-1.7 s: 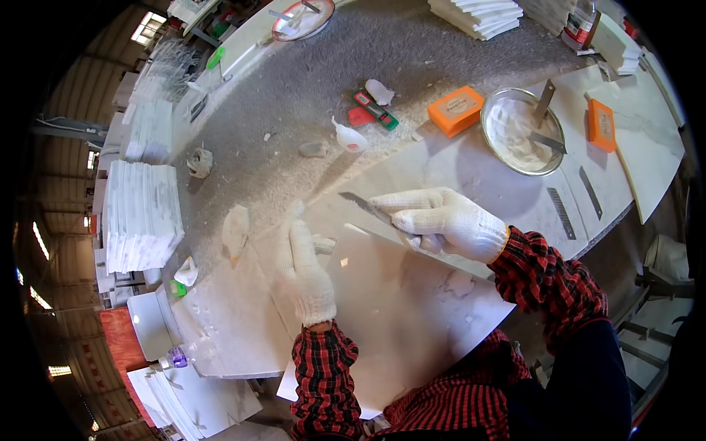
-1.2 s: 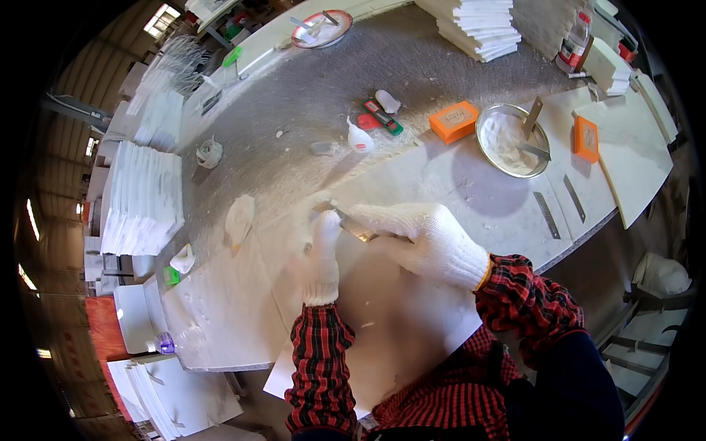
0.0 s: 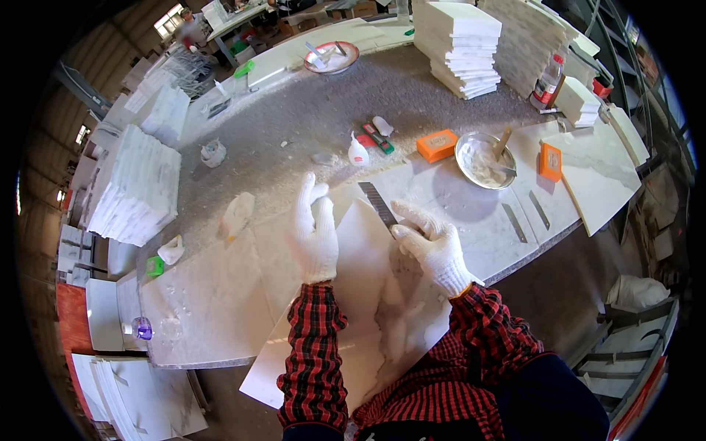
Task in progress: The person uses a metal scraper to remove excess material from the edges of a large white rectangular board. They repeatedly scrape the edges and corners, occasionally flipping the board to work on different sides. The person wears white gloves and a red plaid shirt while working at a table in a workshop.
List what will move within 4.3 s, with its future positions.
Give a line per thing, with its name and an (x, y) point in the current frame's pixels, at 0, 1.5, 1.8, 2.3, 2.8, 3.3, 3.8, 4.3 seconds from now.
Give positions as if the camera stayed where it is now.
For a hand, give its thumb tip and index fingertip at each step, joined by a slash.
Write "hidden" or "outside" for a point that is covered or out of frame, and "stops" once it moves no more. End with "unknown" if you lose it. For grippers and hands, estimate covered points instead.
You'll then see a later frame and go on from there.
metal scraper blade: (378, 205) (324, 213) (323, 210) (331, 202) (324, 200) (321, 201) (324, 200) (328, 199)
dark metal scraper blade: (514, 223) (514, 223) (515, 227) (502, 245) (502, 245) (498, 245) (497, 254) (494, 248)
left hand: (323, 197)/(313, 181) (331, 237)/(344, 250) (333, 234)/(347, 233) (339, 230)/(350, 227) (333, 228)/(345, 224) (333, 228)/(344, 226) (334, 228)/(343, 223) (337, 228)/(348, 226)
right hand: (396, 231)/(396, 209) (516, 235)/(521, 217) (515, 270)/(519, 249) (519, 268)/(516, 259) (521, 259)/(515, 241) (515, 262)/(506, 244) (521, 263)/(513, 248) (513, 258)/(505, 244)

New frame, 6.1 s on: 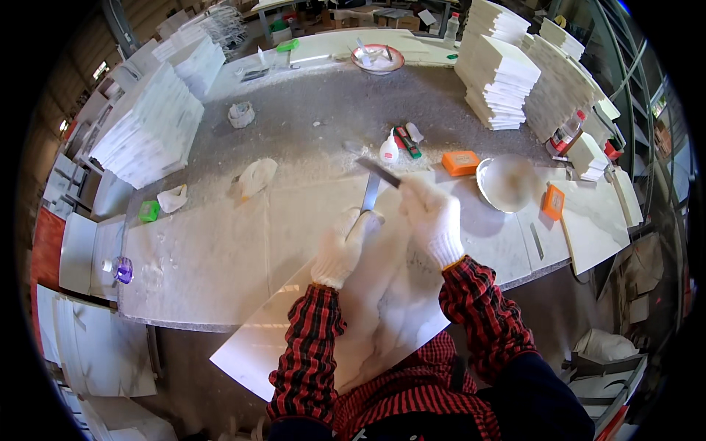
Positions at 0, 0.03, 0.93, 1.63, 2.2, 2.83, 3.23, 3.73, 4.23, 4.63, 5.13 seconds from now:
large white marble board: (355, 292) (355, 292) (355, 292) (355, 292) (355, 292) (355, 292) (355, 292) (355, 292) (355, 292) (352, 304) (379, 316)
metal scraper blade: (371, 194) (370, 198) (380, 193) (381, 195) (381, 197) (384, 215) (385, 219) (472, 236) (474, 232) (468, 246) (499, 281)
dark metal scraper blade: (379, 172) (376, 180) (367, 204) (365, 210) (482, 209) (506, 246) stops
left hand: (366, 219)/(376, 222) (366, 219)/(375, 222) (369, 221)/(375, 224) (372, 224)/(377, 224) (370, 218)/(373, 217) (360, 222)/(367, 202) (372, 228)/(373, 207) (372, 218)/(360, 193) (314, 252)/(299, 232) (217, 366)/(220, 359) (219, 352)/(222, 344)
right hand: (400, 207)/(397, 195) (401, 206)/(397, 195) (402, 217)/(402, 203) (402, 220)/(401, 205) (491, 224)/(487, 216) (464, 248)/(468, 223) (382, 228)/(379, 203) (473, 229)/(464, 231) (473, 231)/(464, 230) (475, 228)/(462, 230) (497, 287)/(486, 297)

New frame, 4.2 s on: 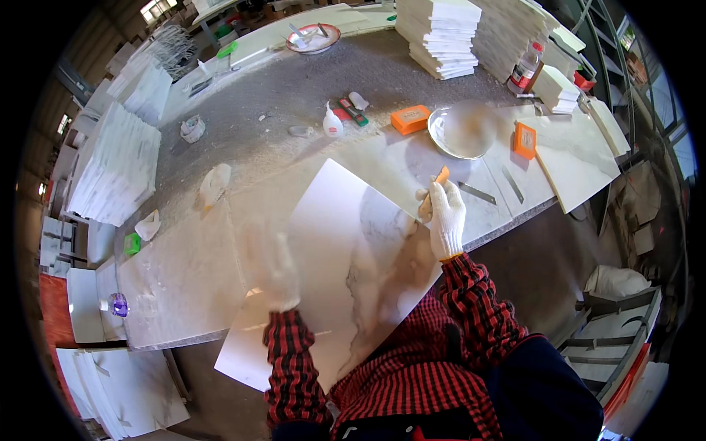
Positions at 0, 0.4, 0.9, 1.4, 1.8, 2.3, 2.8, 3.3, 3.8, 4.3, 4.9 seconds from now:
large white marble board: (333, 281) (331, 284) (360, 292) (382, 289) (388, 289) (411, 283) (413, 273) (413, 273) (413, 273) (411, 276) (407, 276)
metal scraper blade: (437, 185) (432, 201) (474, 233) (494, 247) (497, 246) (524, 268) (508, 235) (491, 214) (473, 216) (472, 208) (467, 227)
left hand: (274, 241)/(254, 226) (224, 373)/(227, 367) (221, 360)/(224, 351) (211, 330)/(221, 323) (214, 329)/(215, 328) (462, 295)/(474, 260) (426, 208)/(418, 165) (459, 183)/(449, 155) (405, 204)/(405, 191) (411, 206)/(411, 196) (355, 198)/(356, 185)
right hand: (435, 184)/(427, 185) (435, 181)/(421, 185) (473, 239)/(464, 252) (493, 252)/(485, 261) (498, 252)/(488, 262) (524, 274)/(514, 277) (508, 252)/(503, 241) (495, 227)/(490, 217) (473, 234)/(478, 217) (469, 228)/(482, 210) (476, 249)/(478, 224)

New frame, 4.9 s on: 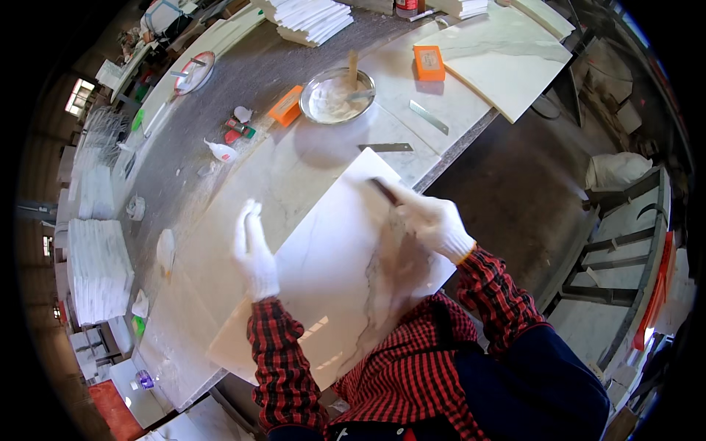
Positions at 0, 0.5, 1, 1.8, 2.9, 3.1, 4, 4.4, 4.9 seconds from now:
large white marble board: (336, 270) (342, 276) (327, 288) (314, 301) (308, 252) stops
metal scraper blade: (385, 192) (462, 189) (447, 182) (416, 159) (401, 157) (385, 153) (374, 140) (374, 134) (379, 138)
left hand: (252, 219)/(252, 205) (257, 281)/(257, 290) (249, 321)/(245, 328) (238, 392)/(230, 393) (228, 289)/(217, 299) (230, 283)/(216, 294) (232, 280)/(217, 291) stops
right hand: (406, 211)/(396, 184) (465, 206)/(459, 205) (451, 202)/(443, 203) (422, 179)/(412, 179) (410, 180)/(401, 179) (389, 179)/(387, 166) (373, 167)/(385, 138) stops

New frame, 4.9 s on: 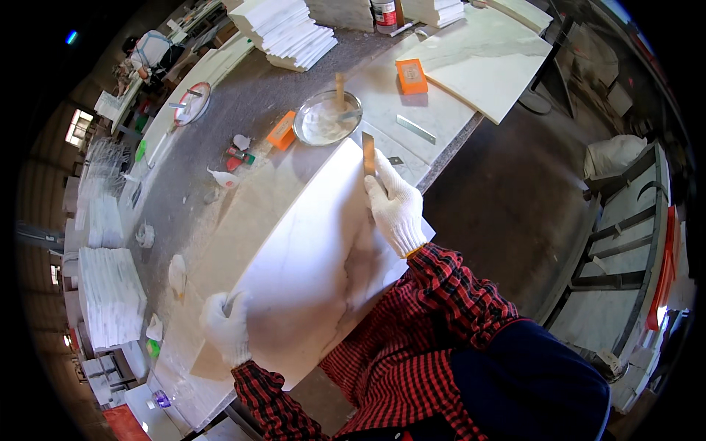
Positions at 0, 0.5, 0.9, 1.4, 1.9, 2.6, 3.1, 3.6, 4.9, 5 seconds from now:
large white marble board: (314, 263) (314, 264) (313, 265) (315, 265) (312, 268) (315, 266) (319, 268) (325, 270) (325, 280) (319, 286)
metal scraper blade: (368, 154) (356, 144) (354, 143) (360, 144) (349, 146) (361, 147) (392, 148) (374, 168) (370, 125) (365, 120)
left hand: (243, 296)/(230, 306) (244, 297)/(232, 305) (244, 297)/(232, 305) (245, 296)/(233, 304) (244, 298)/(232, 306) (244, 296)/(232, 306) (241, 299)/(229, 310) (247, 337)/(238, 341) (230, 346)/(231, 337) (225, 338)/(222, 323)
right hand: (367, 180)/(375, 150) (357, 172)/(365, 142) (357, 171)/(364, 142) (358, 169)/(365, 139) (358, 173)/(363, 143) (362, 173)/(370, 145) (395, 171)/(391, 151) (394, 172)/(374, 170) (382, 148)/(375, 151) (377, 145)/(371, 147)

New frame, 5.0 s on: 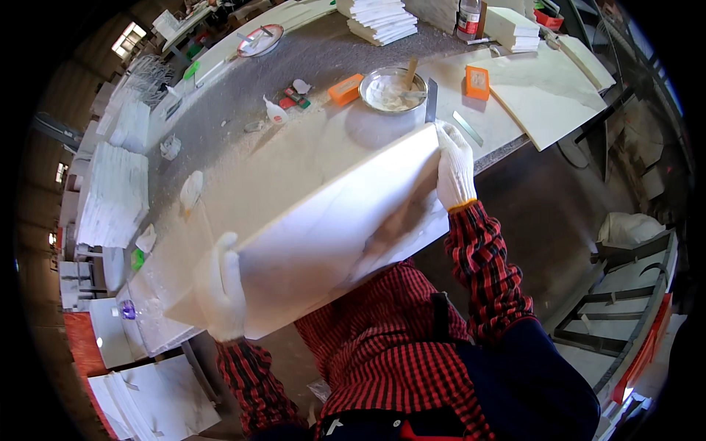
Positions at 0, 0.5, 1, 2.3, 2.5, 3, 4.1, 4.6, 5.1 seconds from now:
large white marble board: (342, 232) (332, 241) (324, 232) (295, 289) (207, 282) (202, 254) (265, 287) (294, 264) (295, 257)
metal scraper blade: (431, 101) (410, 95) (409, 96) (415, 35) outside (253, 42) (368, 97) (358, 99) (360, 103)
left hand: (226, 254)/(228, 240) (228, 237)/(226, 221) (234, 234)/(230, 219) (158, 403)/(149, 389) outside/(154, 434) (181, 423)/(173, 433) outside (283, 393)/(280, 386) (271, 385)/(266, 383)
right hand: (435, 126)/(428, 127) (416, 129)/(412, 122) (416, 119)/(407, 120) (431, 82)/(418, 76) (305, 30)/(292, 29) (261, 69)/(256, 69) (348, 113)/(342, 123) (351, 111)/(334, 118) (361, 120)/(346, 128)

